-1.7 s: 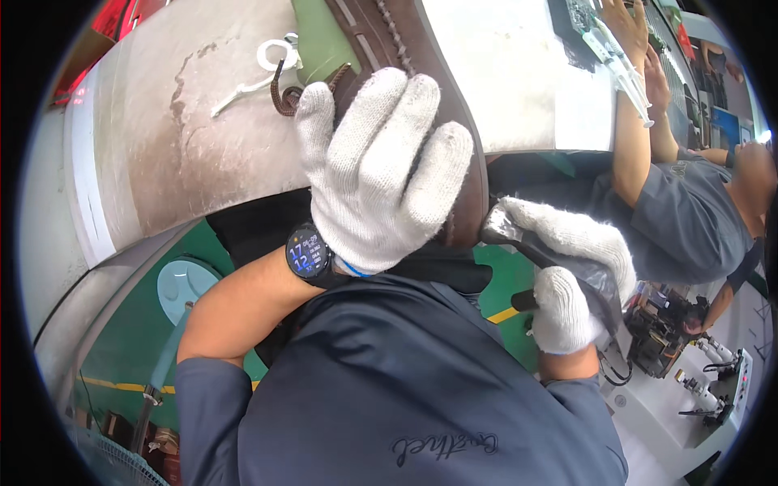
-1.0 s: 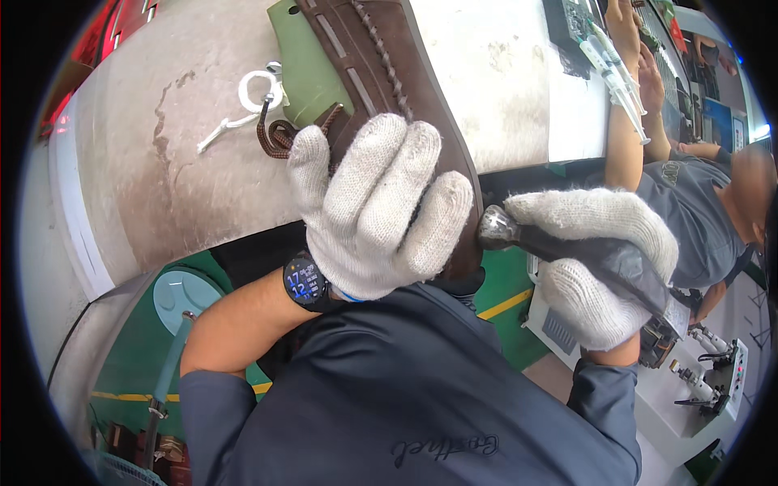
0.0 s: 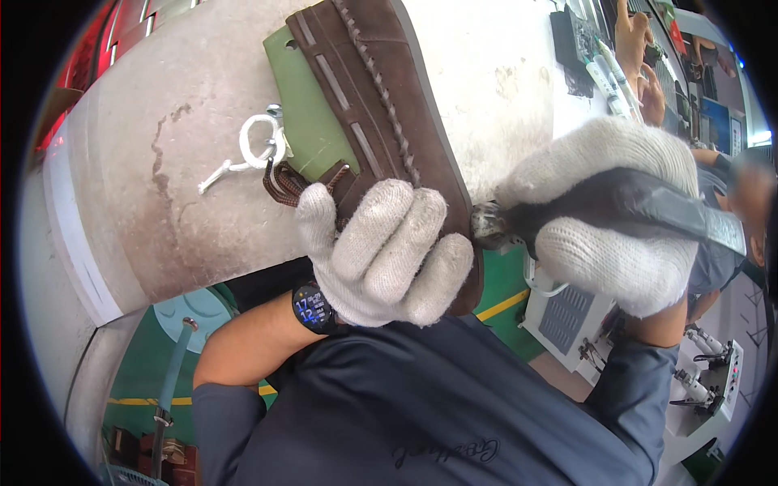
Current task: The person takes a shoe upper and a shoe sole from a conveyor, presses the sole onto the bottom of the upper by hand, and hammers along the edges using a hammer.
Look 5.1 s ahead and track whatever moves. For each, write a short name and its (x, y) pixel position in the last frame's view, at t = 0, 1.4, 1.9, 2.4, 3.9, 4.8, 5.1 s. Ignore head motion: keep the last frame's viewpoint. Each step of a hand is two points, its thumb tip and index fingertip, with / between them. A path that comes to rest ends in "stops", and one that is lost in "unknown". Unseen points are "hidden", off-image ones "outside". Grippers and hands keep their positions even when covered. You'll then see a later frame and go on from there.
brown leather shoe on green last: (389, 152) (377, 132) (386, 134) (374, 131) (493, 274) (267, 211) (310, 224)
black cobbler's hammer: (614, 204) (567, 200) (579, 307) (611, 124) (629, 182) (509, 89) (503, 109)
left hand: (444, 236)/(452, 239) (416, 201)/(441, 209) (419, 207)/(444, 212) (413, 203)/(434, 209) unknown
right hand: (545, 245)/(531, 178) (539, 212)/(523, 159) (535, 312)/(523, 270) (575, 124)/(532, 78) (656, 203)/(625, 118) (479, 88)/(448, 71) (452, 111)/(439, 83)

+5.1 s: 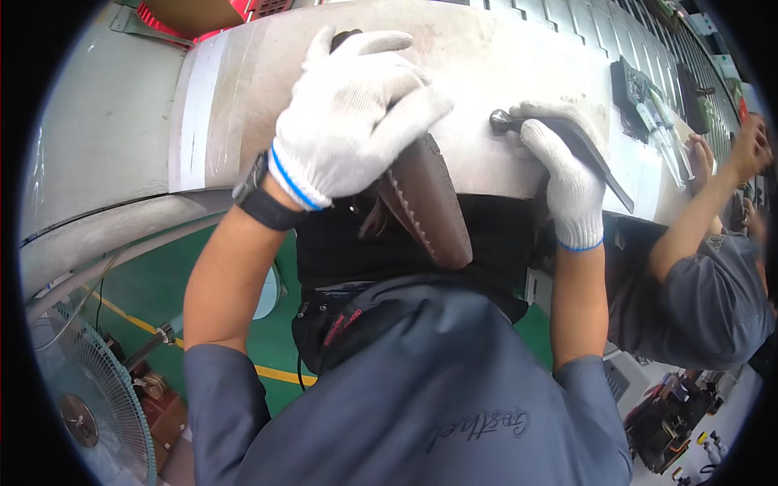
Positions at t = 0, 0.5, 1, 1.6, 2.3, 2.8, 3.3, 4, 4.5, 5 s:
brown leather shoe on green last: (405, 170) (424, 167) (427, 168) (426, 153) (400, 150) (395, 130) (418, 138) (408, 135) (395, 142) (397, 137)
black cobbler's hammer: (565, 136) (559, 224) (559, 270) (558, 152) (557, 137) (539, 139) (528, 300) (536, 301) (537, 302) (561, 276)
left hand: (424, 105)/(425, 86) (440, 97)/(453, 73) (458, 94)/(424, 99) (411, 89)/(449, 70) (432, 233)/(464, 127) (439, 202)/(475, 190) (444, 201)/(472, 189) (452, 205)/(464, 190) (459, 212)/(464, 202) (445, 191)/(460, 193)
right hand: (526, 129)/(520, 110) (533, 223)/(520, 198) (536, 293)/(543, 243) (559, 166)/(555, 127) (432, 259)/(451, 148) (567, 146)/(548, 104) (494, 309)/(501, 277) (492, 310)/(496, 277) (503, 304)/(495, 273) (516, 301)/(508, 247)

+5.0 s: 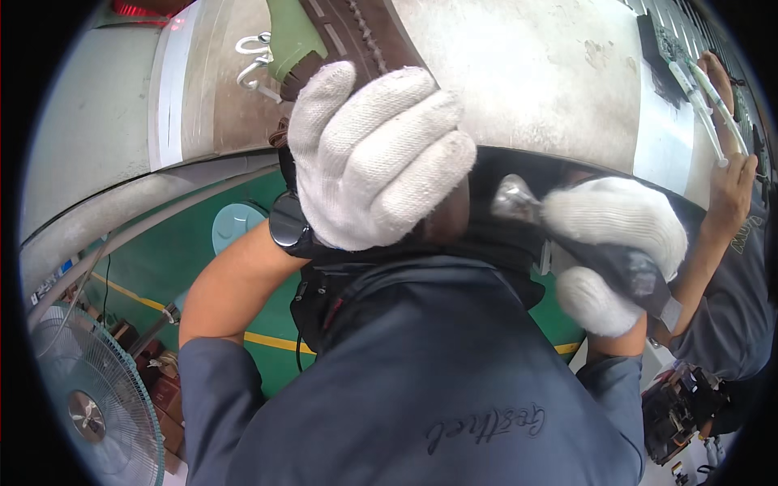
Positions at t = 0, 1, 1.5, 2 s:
brown leather shoe on green last: (377, 75) (365, 81) (347, 89) (346, 87)
black cobbler's hammer: (602, 258) (589, 80) (494, 85) (487, 5)
left hand: (445, 141)/(462, 140) (422, 160)/(413, 145) (412, 153)/(393, 160) (412, 160)/(392, 171)
right hand: (536, 284)/(527, 213) (532, 171)/(491, 93) (467, 174)/(459, 102) (460, 121)/(448, 88)

